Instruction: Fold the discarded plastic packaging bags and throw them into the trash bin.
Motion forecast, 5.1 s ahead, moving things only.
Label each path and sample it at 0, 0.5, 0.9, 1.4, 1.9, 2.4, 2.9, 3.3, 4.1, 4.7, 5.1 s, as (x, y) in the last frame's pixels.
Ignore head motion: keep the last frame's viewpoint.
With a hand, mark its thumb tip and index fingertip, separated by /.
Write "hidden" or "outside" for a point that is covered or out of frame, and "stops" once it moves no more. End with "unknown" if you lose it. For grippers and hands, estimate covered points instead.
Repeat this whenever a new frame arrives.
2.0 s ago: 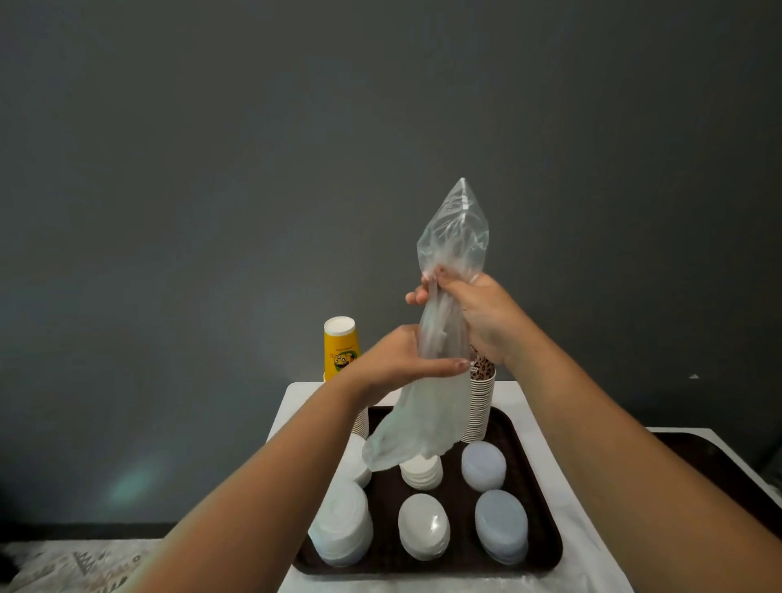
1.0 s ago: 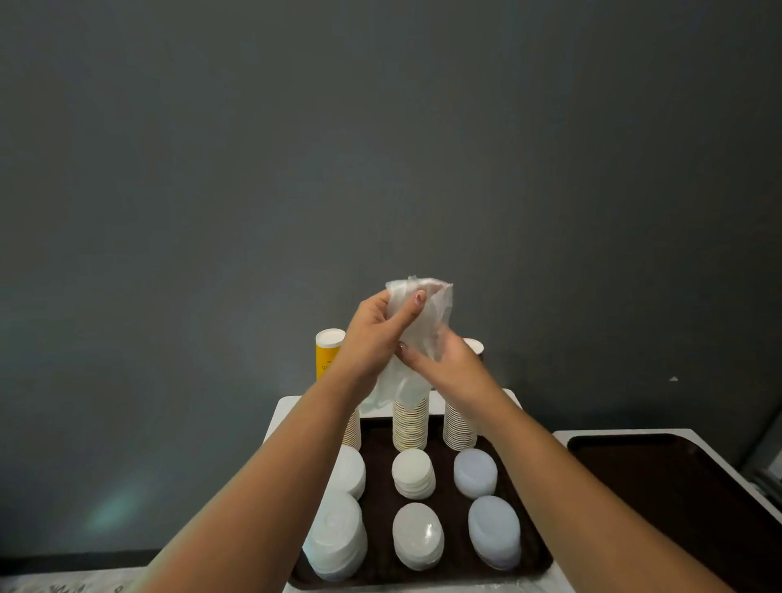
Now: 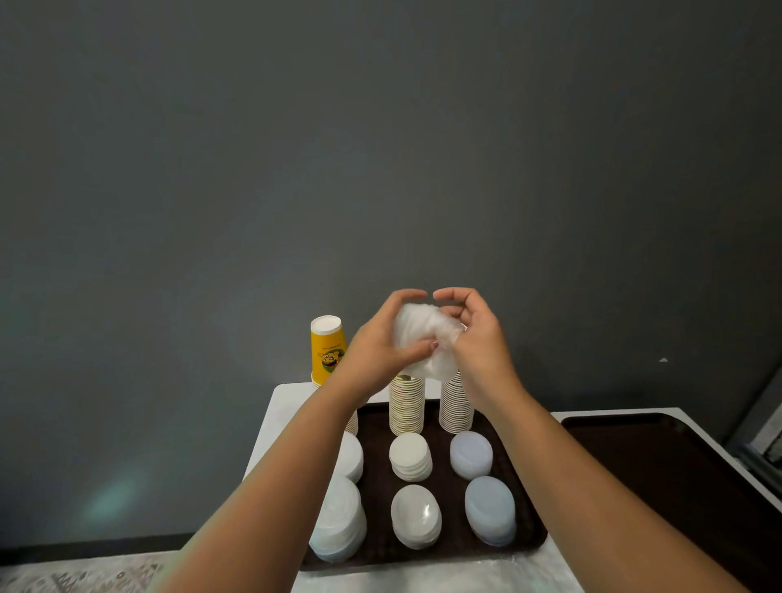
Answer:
clear plastic bag: (426, 333) (428, 321) (439, 332) (505, 392) (732, 580) outside outside hidden hidden hidden hidden
left hand: (435, 344)/(430, 298) (416, 332)/(392, 279) (442, 338)/(432, 297) (501, 395)/(515, 379) (725, 566)/(746, 569) outside outside outside (502, 538)/(494, 541) outside/(429, 566) outside/(448, 522)
right hand: (431, 331)/(433, 298) (445, 319)/(448, 308) (442, 323)/(436, 311) (504, 384)/(509, 359) outside/(762, 591) outside outside outside (530, 575)/(520, 558) outside/(461, 592) (465, 574)/(460, 574)

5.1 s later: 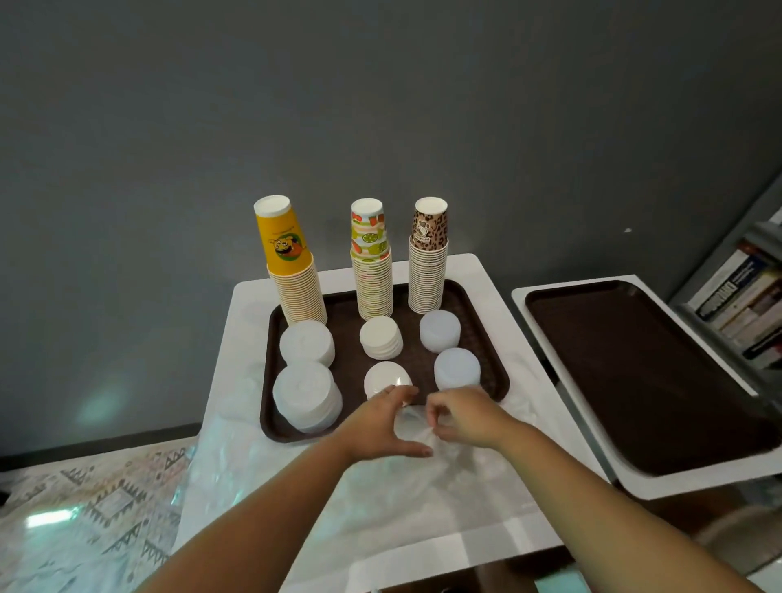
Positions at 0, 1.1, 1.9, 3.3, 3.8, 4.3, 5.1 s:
clear plastic bag: (397, 455) (386, 405) (369, 201) (375, 226) (403, 223) (425, 195) (570, 325)
left hand: (431, 448)/(417, 386) (422, 369)/(432, 337) (388, 200)/(396, 191) (369, 190)/(378, 185) (387, 235)/(422, 213) (448, 211)/(396, 168) (557, 309)/(571, 322)
right hand: (434, 425)/(429, 426) (422, 330)/(419, 334) (453, 130)/(442, 139) (369, 257)/(359, 251) (420, 189)/(384, 200) (434, 199)/(424, 184) (580, 326)/(567, 287)

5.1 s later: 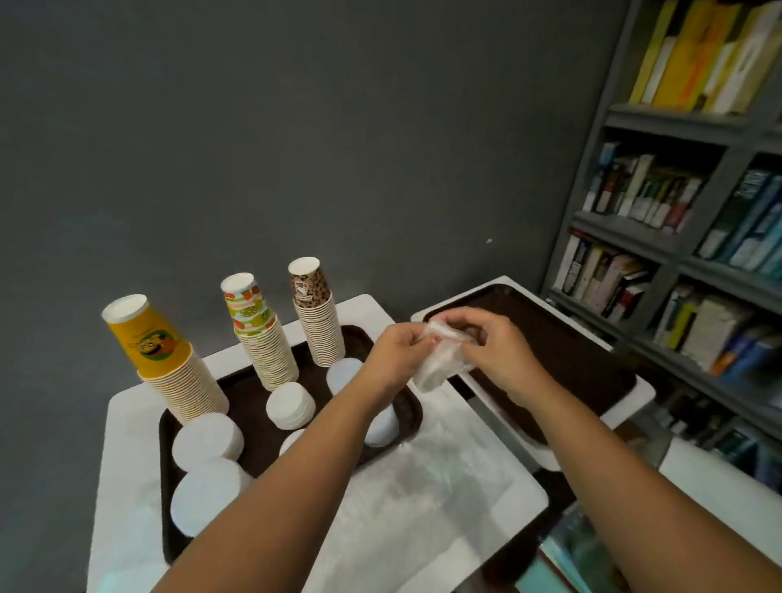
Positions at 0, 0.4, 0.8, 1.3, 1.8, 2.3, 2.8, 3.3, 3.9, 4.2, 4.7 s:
clear plastic bag: (440, 355) (590, 441) (688, 527) (681, 560) hidden hidden hidden hidden hidden hidden hidden
clear plastic bag: hidden hidden hidden hidden hidden (392, 529) (392, 529) (344, 457) (237, 348) (195, 340) (201, 370)
white swing lid of trash bin: (723, 501) (723, 501) (723, 501) (726, 504) (709, 538) (709, 538) (709, 538) hidden hidden hidden hidden
left hand: (433, 339)/(446, 349) (585, 424)/(584, 434) (674, 505)/(659, 490) (660, 541)/(666, 545) (644, 485)/(647, 485) (451, 428)/(460, 421) (399, 510)/(389, 462) (348, 454)/(358, 418) (196, 346)/(211, 331) (165, 232)/(159, 225) (159, 258)/(193, 285)
right hand: (453, 351)/(431, 321) (610, 434)/(603, 417) (705, 533)/(700, 516) (688, 548)/(681, 546) (651, 478)/(653, 489) (471, 433)/(475, 434) (422, 459)/(414, 447) (370, 355)/(370, 360) (365, 235)/(358, 243) (312, 312)/(301, 319) (254, 319)/(220, 277)

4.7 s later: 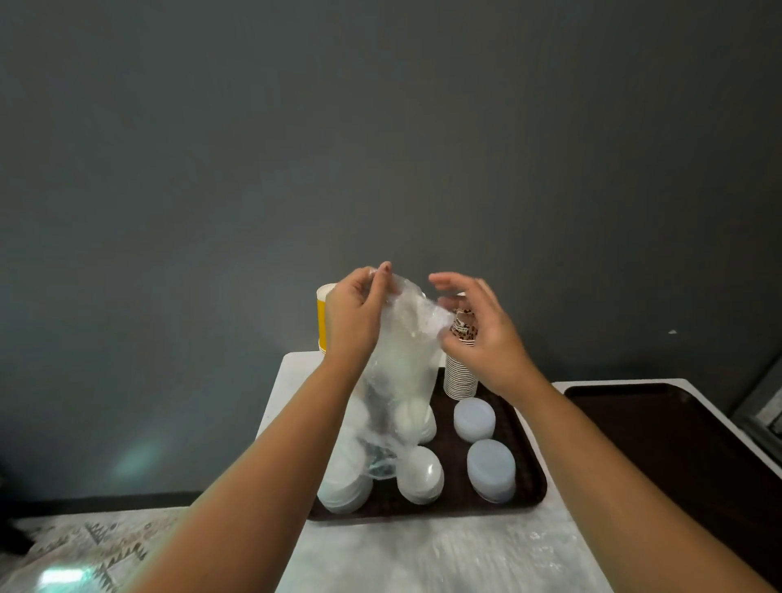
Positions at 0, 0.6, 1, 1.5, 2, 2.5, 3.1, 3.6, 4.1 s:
clear plastic bag: (401, 361) (413, 371) (434, 336) (427, 317) (423, 358) (426, 355) (425, 342) (433, 345) (435, 344)
left hand: (384, 264)/(397, 291) (375, 253)/(378, 290) (416, 340)/(417, 326) (398, 331)/(411, 309) (381, 342)/(397, 342) (422, 351)/(406, 320) (420, 356)/(417, 327) (418, 336)/(433, 328) (404, 379)/(434, 355)
right hand: (435, 333)/(426, 292) (420, 343)/(428, 306) (453, 310)/(453, 293) (455, 328)/(454, 301) (460, 319)/(450, 315) (449, 329)/(459, 291) (440, 347)/(445, 312) (451, 343)/(441, 321) (454, 334)/(454, 325)

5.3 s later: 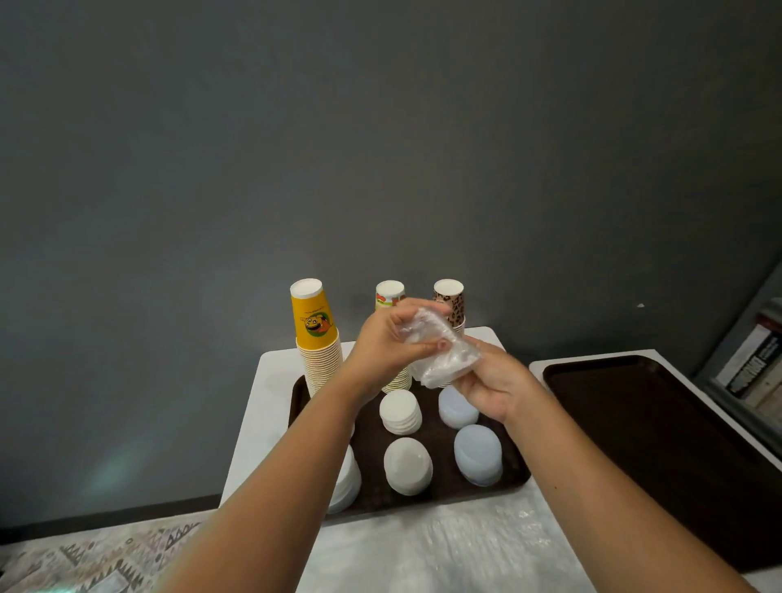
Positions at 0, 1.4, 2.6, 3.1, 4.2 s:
clear plastic bag: (441, 348) outside hidden hidden hidden
clear plastic bag: hidden hidden hidden (480, 582) (488, 457)
left hand: (446, 345)/(447, 321) outside outside (547, 503)/(550, 480) (451, 460)/(464, 453)
right hand: (439, 338)/(430, 330) outside outside (575, 509)/(575, 486) (568, 347)/(570, 367)

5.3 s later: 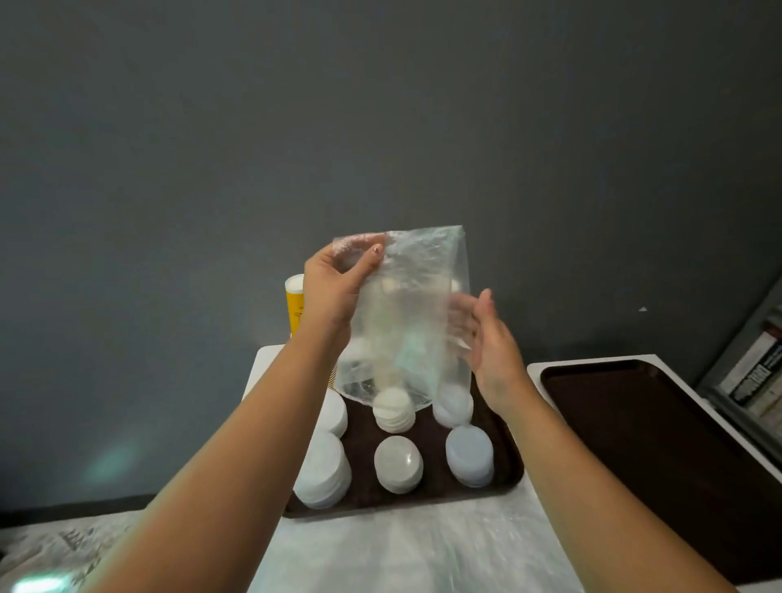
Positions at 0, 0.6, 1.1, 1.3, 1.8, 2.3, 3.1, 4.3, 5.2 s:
clear plastic bag: (406, 315) (413, 314) (395, 313) (390, 339) (400, 338) (401, 334) (405, 326) (423, 336) (494, 358)
left hand: (381, 252)/(381, 241) (389, 317)/(388, 302) (368, 316)/(373, 299) (365, 320)/(357, 323) (351, 278)/(387, 305) (389, 347)/(391, 323) (370, 336)/(384, 344) (434, 345)/(433, 323) (507, 341)/(490, 336)
right hand: (479, 291)/(442, 295) (433, 302)/(435, 282) (427, 320)/(422, 296) (439, 321)/(433, 319) (422, 329)/(440, 284) (422, 341)/(420, 310) (436, 311)/(423, 299) (446, 287)/(437, 290) (495, 361)/(503, 347)

